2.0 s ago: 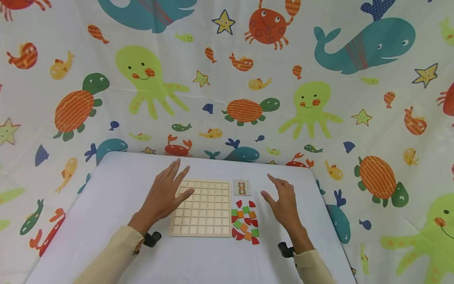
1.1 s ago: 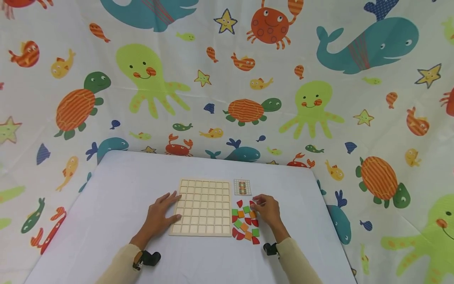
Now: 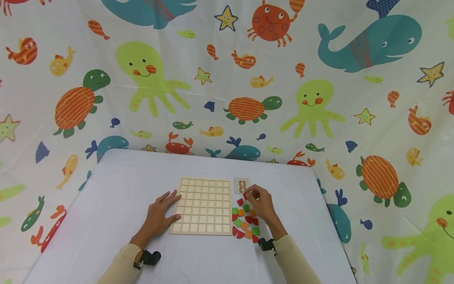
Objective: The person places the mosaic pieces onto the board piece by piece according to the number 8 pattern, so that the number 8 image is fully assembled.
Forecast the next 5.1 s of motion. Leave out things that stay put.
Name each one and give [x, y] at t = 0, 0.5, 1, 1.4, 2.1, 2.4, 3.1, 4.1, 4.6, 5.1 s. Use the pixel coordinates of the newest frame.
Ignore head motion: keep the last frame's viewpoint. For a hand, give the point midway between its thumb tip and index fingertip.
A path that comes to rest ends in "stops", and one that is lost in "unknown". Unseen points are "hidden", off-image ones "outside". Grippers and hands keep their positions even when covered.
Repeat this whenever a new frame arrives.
red quarter-circle mosaic piece: [246, 195] [242, 191] [224, 189] [209, 188] [199, 188] stops
right hand: [242, 194] [236, 192] [221, 189] [205, 188] [195, 187] [194, 188] [218, 185] [249, 211] [249, 212] [245, 206]

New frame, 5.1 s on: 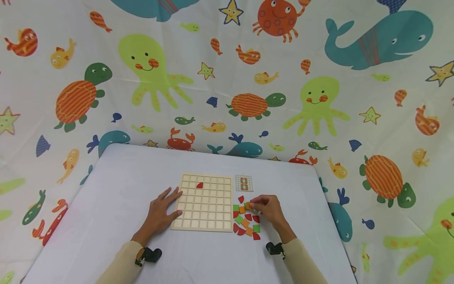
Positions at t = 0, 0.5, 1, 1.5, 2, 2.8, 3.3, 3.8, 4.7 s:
orange square mosaic piece: [251, 205] [231, 196] [216, 190] [207, 186] stops
right hand: [246, 203] [228, 194] [212, 188] [204, 184] [203, 184] [216, 183] [233, 191] [236, 200] [236, 197]

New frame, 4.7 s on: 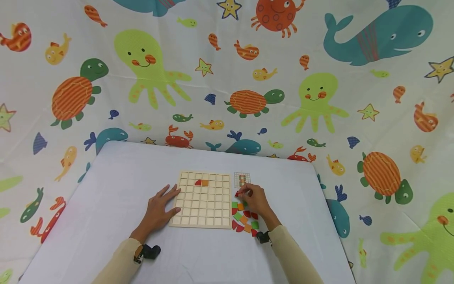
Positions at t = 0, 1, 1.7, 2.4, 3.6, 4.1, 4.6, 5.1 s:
red quarter-circle mosaic piece: [238, 193] [229, 184] [213, 183] stops
right hand: [234, 194] [226, 185] [211, 182] [208, 183] [226, 184] [245, 196] [243, 201] [244, 200]

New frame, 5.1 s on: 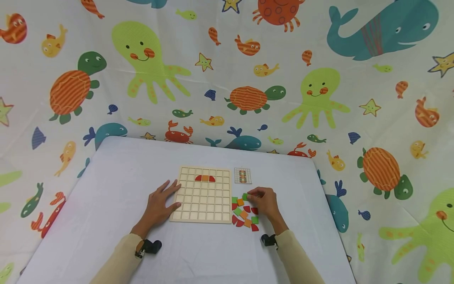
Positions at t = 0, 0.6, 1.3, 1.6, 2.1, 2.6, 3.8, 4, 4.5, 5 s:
green square mosaic piece: [245, 196] [231, 187] [204, 184] [199, 185] stops
green square mosaic piece: [235, 200] [235, 200] [235, 200] [235, 200] [235, 200] [235, 200] [235, 200] [235, 200] [235, 199] [225, 191]
right hand: [244, 196] [229, 185] [201, 182] [196, 182] [195, 183] [200, 182] [231, 200] [233, 201] [232, 198] [222, 189]

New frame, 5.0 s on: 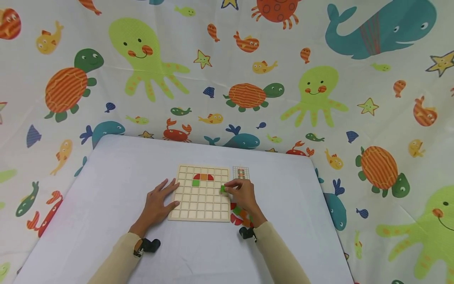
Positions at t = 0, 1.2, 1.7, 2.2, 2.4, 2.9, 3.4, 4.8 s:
green square mosaic piece: [223, 189] [210, 184] stops
red quarter-circle mosaic piece: [253, 209] [253, 209] [253, 209] [253, 209] [253, 209] [253, 209] [253, 209] [234, 194]
right hand: [220, 188] [207, 183] [209, 183] [231, 184] [237, 189] [242, 197] [248, 206] [230, 194]

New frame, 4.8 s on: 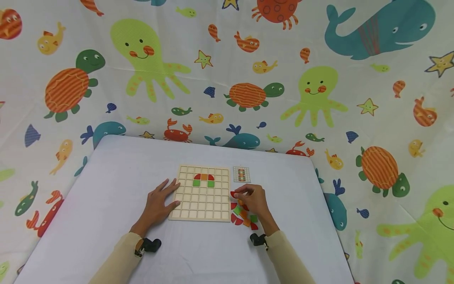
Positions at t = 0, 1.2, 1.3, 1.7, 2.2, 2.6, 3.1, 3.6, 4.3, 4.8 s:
red quarter-circle mosaic piece: [234, 194] [198, 188] stops
right hand: [230, 194] [194, 188] [193, 188] [192, 188] [193, 189] [197, 187] [219, 187] [238, 193] [237, 202] [238, 200]

